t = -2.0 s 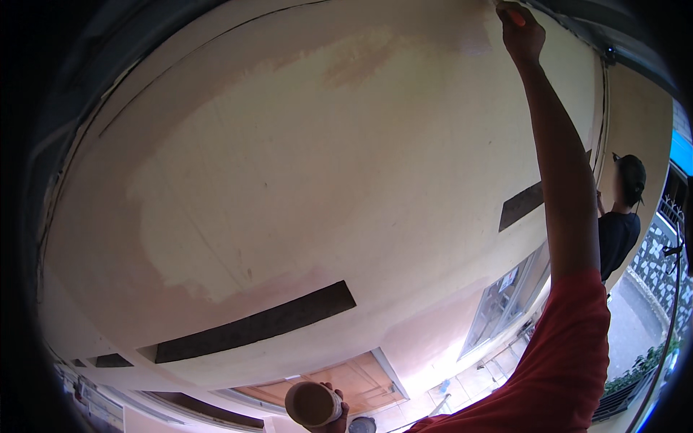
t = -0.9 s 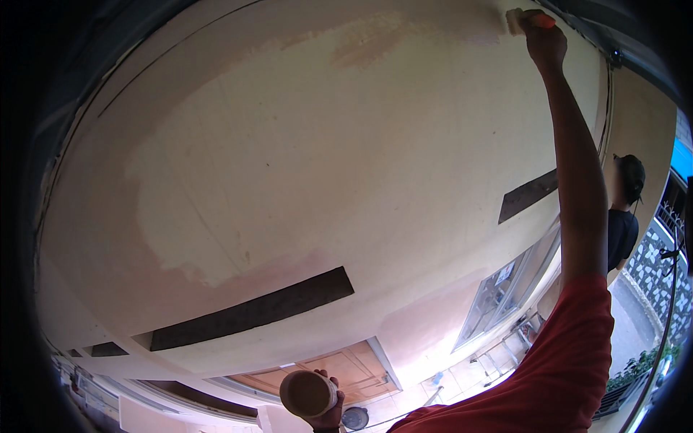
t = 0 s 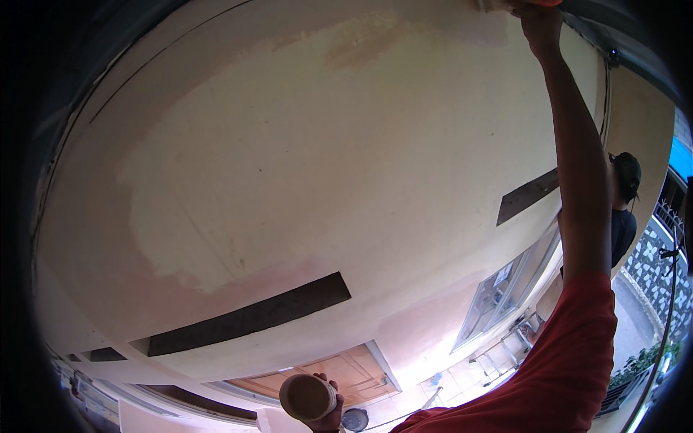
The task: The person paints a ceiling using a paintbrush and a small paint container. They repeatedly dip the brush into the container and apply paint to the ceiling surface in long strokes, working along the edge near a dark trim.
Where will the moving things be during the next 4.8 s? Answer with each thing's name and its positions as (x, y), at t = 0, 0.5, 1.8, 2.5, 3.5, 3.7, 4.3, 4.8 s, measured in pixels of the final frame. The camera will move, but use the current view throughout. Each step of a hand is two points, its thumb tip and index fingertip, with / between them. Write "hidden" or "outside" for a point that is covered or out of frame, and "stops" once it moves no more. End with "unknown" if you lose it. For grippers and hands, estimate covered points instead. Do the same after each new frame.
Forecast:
paintbrush with orange-tipped handle: (515, 3) (495, 4) (525, 36) (452, 29) outside outside outside (208, 33)
right hand: outside (485, 8)/(487, 2) (521, 33)/(523, 25) (455, 26)/(457, 18) outside outside outside (218, 24)/(214, 19)

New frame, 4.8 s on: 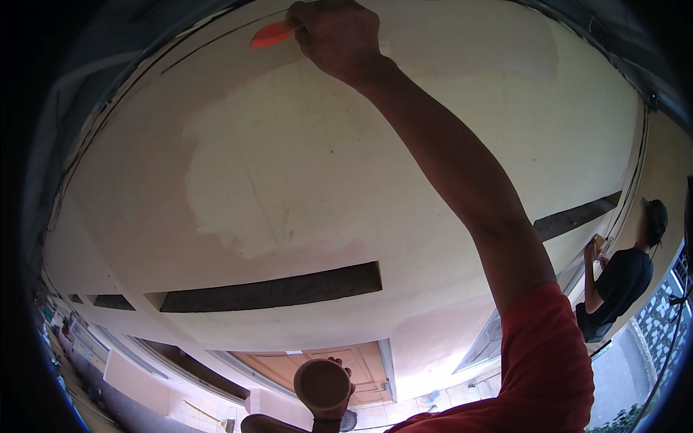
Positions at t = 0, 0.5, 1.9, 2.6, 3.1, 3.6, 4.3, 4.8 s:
paintbrush with orange-tipped handle: (295, 23) (474, 24) (449, 20) (382, 123) (402, 128) (418, 37) (422, 152) (405, 136)
right hand: (305, 17)/(302, 12) (480, 21)/(477, 15) (442, 25)/(449, 16) (387, 141)/(376, 136) (397, 135)/(396, 121) (409, 34)/(411, 26) (410, 159)/(414, 151) (407, 142)/(396, 140)

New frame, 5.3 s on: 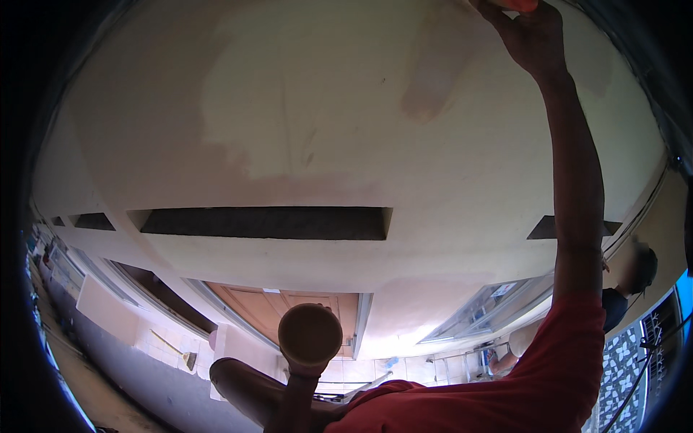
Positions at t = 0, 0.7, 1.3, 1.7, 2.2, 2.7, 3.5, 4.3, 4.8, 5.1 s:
paintbrush with orange-tipped handle: (500, 3) (428, 163) (440, 162) (454, 121) (429, 154) (465, 131) (390, 213) (417, 224) (402, 219) (411, 237)
small round paint cup: (310, 336) (307, 334) (312, 335) (312, 331) (312, 332) (311, 335) (311, 336) (300, 345) stops
right hand: outside (429, 187)/(431, 180) (436, 166)/(436, 163) (451, 122)/(449, 118) (429, 167)/(427, 164) (450, 134)/(448, 131) (383, 224)/(387, 221) (404, 223)/(403, 225) (391, 224)/(394, 225) (400, 234)/(399, 234)

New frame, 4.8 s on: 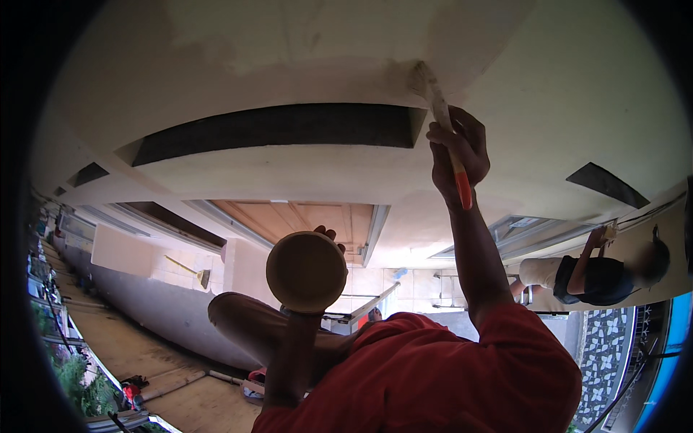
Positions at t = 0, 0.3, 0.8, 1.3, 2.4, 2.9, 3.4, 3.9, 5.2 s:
paintbrush with orange-tipped handle: (444, 124) (450, 148) (487, 134) (390, 117) (397, 85) (450, 102) (367, 121) (400, 146) (478, 58)
left hand: (282, 252)/(320, 229) (286, 253)/(323, 230) (281, 256)/(324, 230) (282, 252)/(320, 227) (279, 257)/(319, 228) (274, 257)/(313, 227) stops
right hand: (428, 129)/(432, 131) (437, 143)/(436, 143) (475, 128)/(475, 130) (372, 125)/(375, 123) (380, 90)/(385, 82) (439, 88)/(427, 83) (361, 129)/(358, 121) (394, 148)/(394, 148) (463, 67)/(458, 60)

